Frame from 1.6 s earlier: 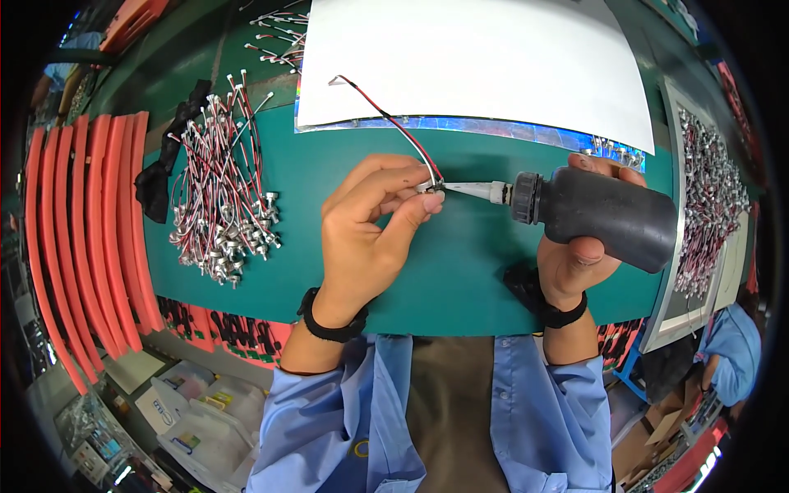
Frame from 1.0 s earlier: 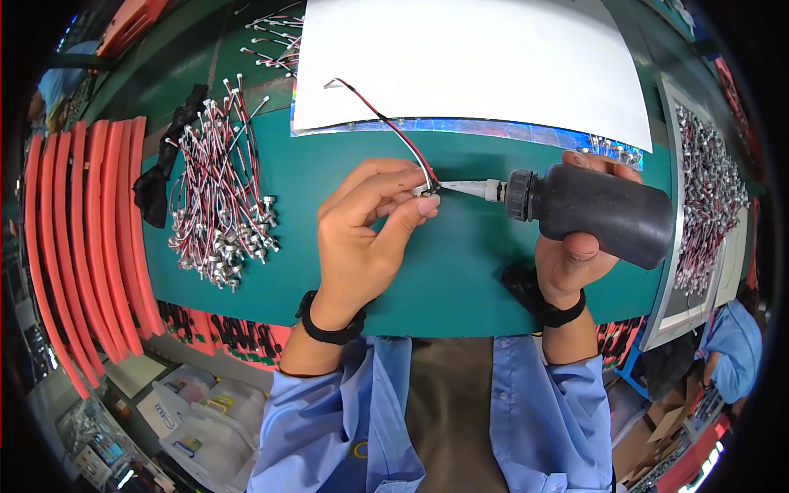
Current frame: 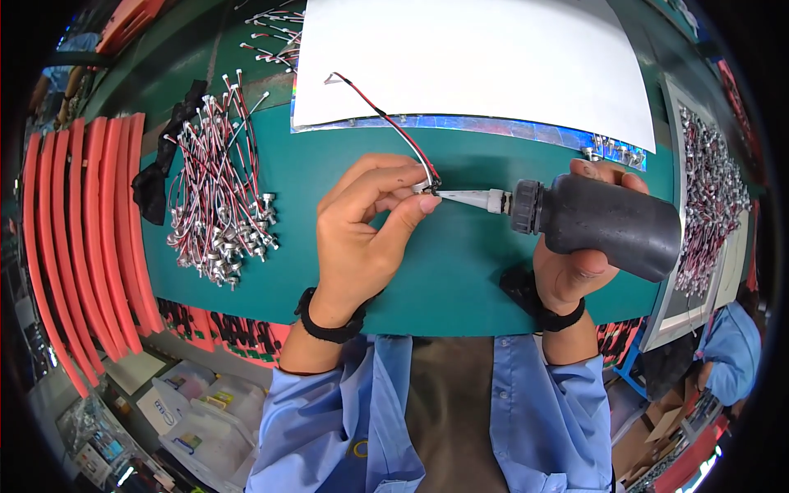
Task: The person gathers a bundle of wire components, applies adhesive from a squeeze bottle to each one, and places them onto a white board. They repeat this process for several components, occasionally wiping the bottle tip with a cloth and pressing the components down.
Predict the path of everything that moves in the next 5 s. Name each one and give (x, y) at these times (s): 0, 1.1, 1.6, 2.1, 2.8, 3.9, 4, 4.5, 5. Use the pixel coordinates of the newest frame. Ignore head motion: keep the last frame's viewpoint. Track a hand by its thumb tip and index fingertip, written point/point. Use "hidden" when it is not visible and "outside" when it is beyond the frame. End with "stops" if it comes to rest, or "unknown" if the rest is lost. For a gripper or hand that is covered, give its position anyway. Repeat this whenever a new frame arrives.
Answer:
black squeeze bottle with nozzle: hidden (618, 195) (590, 225) (591, 226) (616, 174) (592, 249) (591, 249) (588, 246) (643, 187)
red and white wire component: (394, 124) (380, 127) (388, 128) (386, 128) (377, 126) (373, 137) (373, 137) (378, 137) (383, 135)

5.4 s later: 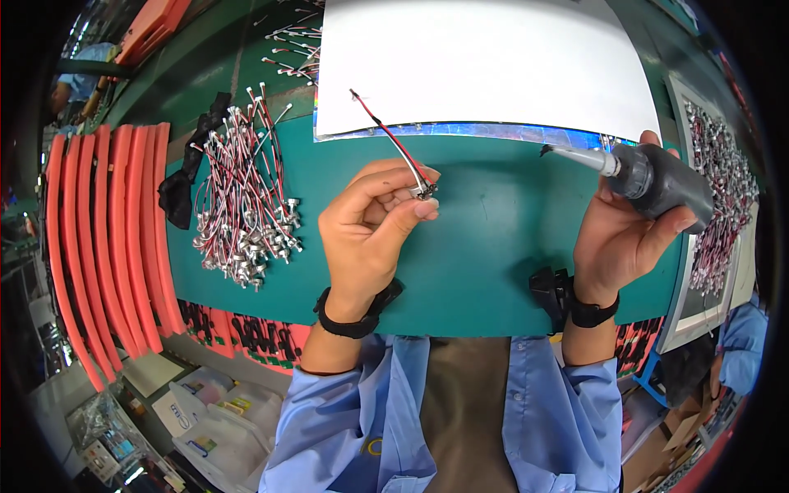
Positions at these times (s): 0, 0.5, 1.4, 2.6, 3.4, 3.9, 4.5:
black squeeze bottle with nozzle: (655, 181) (638, 183) (521, 83) (685, 180) (690, 182) (665, 161) (614, 136)
red and white wire component: (393, 139) (393, 139) (140, 243) outside hidden hidden hidden
left hand: (426, 201)/(421, 179) (423, 201)/(415, 179) (186, 261)/(164, 247) (590, 4)/outside outside (271, 258)/(261, 253) (302, 228)/(286, 216)
right hand: (692, 230)/(668, 149) (673, 224)/(651, 143) (569, 79)/(518, 41) (699, 191)/(685, 165) (702, 190)/(688, 164) (695, 174)/(677, 142) (656, 138)/(619, 104)

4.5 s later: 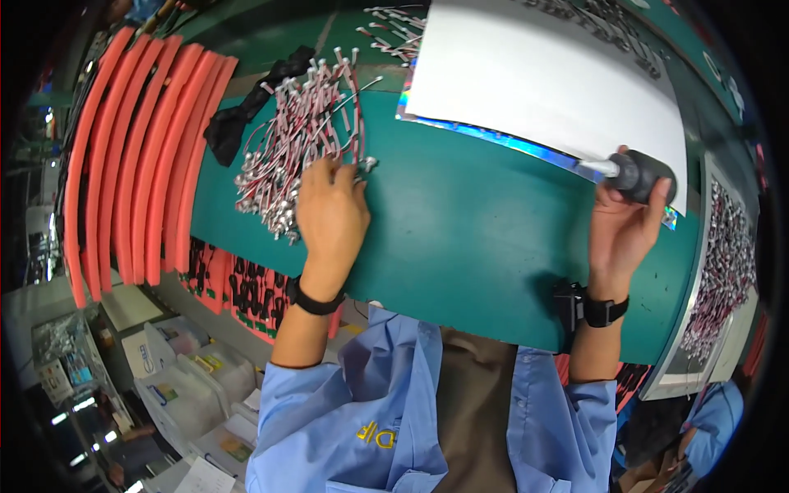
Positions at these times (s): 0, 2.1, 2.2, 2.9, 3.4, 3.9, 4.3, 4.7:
black squeeze bottle with nozzle: (639, 176) (645, 214) (645, 214) (646, 217) (648, 220) (654, 225) (653, 221) (647, 194)
red and white wire component: (357, 113) (517, 120) (517, 120) (512, 114) (513, 112) (509, 110) (511, 112) (409, 148)
left hand: (362, 186)/(351, 170) (537, 194)/(541, 175) (537, 194)/(541, 175) (536, 192)/(538, 173) (535, 194)/(540, 174) (531, 192)/(534, 170) (530, 188)/(533, 170) (448, 210)/(451, 194)
right hand: (668, 185)/(647, 155) (663, 241)/(655, 179) (662, 242)/(656, 179) unknown

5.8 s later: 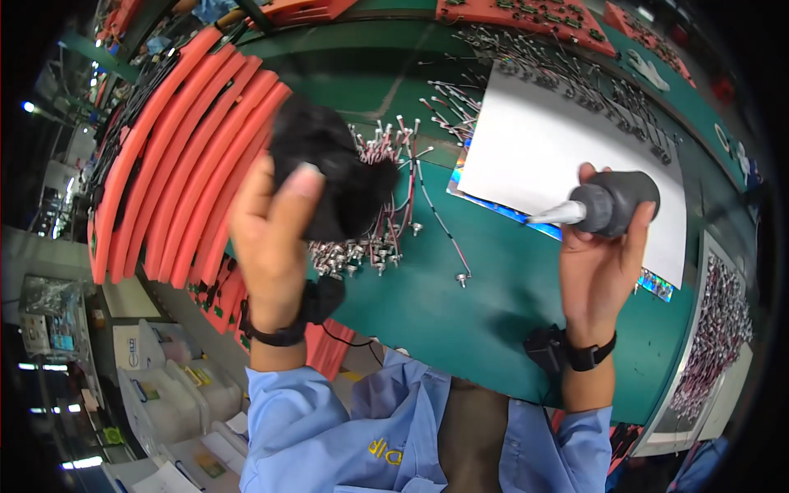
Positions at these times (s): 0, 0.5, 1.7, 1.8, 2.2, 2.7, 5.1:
black squeeze bottle with nozzle: (610, 203) (610, 203) (634, 201) (642, 204) (633, 243) (613, 277) (610, 292)
red and white wire component: (439, 219) (439, 219) (439, 219) (439, 219) (436, 213) (491, 222) (500, 225)
black cloth: (330, 170) (484, 239) (260, 172) (278, 185) stops
left hand: (299, 164)/(312, 146) (457, 206)/(474, 197) (264, 167)/(254, 159) (366, 229)/(355, 216) (461, 276)/(460, 264) (506, 274)/(508, 260) (504, 279)/(512, 264)
right hand: (650, 207)/(612, 171) (631, 203)/(600, 173) (665, 206)/(636, 176) (672, 209)/(644, 178) (659, 250)/(637, 219) (624, 288)/(618, 244) (602, 311)/(629, 258)

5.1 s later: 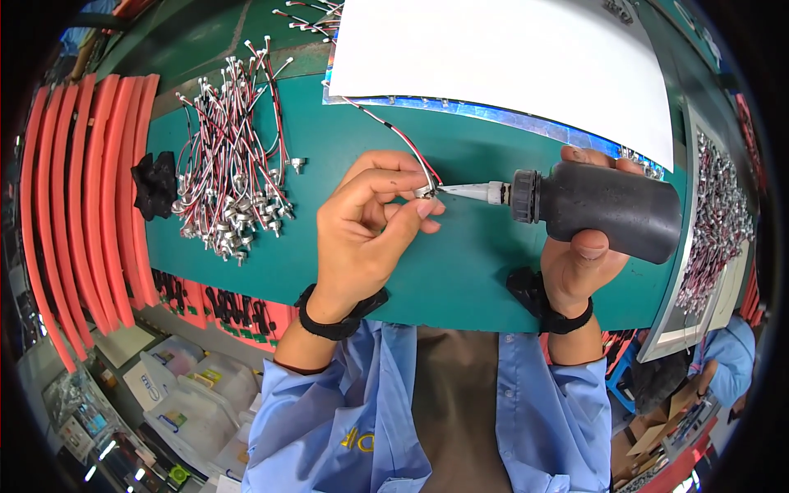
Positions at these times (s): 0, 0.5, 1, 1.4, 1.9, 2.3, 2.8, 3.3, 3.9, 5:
black squeeze bottle with nozzle: (597, 208) (597, 208) (598, 208) (632, 160) (679, 180) (687, 191) (687, 193) (685, 193) (686, 185) (671, 171)
red and white wire component: (392, 128) (392, 129) (393, 129) (389, 130) (376, 136) hidden (638, 20) (638, 13) hidden hidden

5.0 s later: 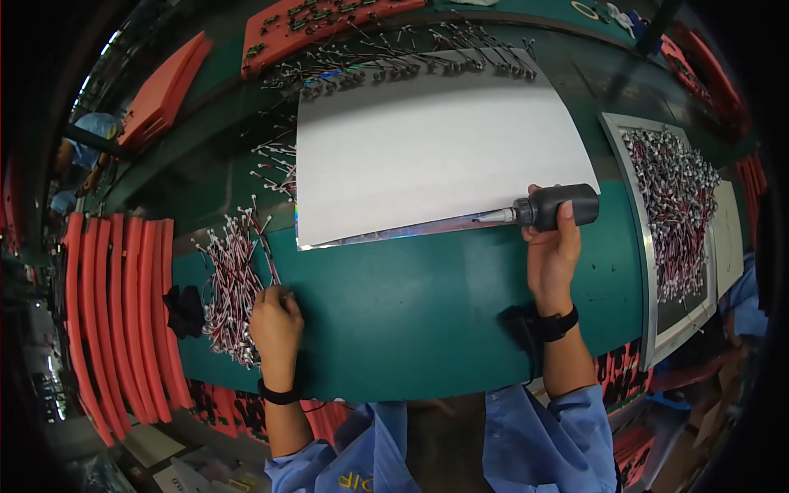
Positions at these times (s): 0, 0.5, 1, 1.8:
black squeeze bottle with nozzle: (555, 207) (557, 207) (626, 213) (622, 213)
left hand: (286, 294)/(280, 292) (282, 300)/(272, 292) (505, 142)/(496, 107) (551, 112)/(526, 81)
right hand: (574, 205)/(553, 186) (574, 207)/(553, 188) (641, 215)/(622, 195) (639, 215)/(623, 200)

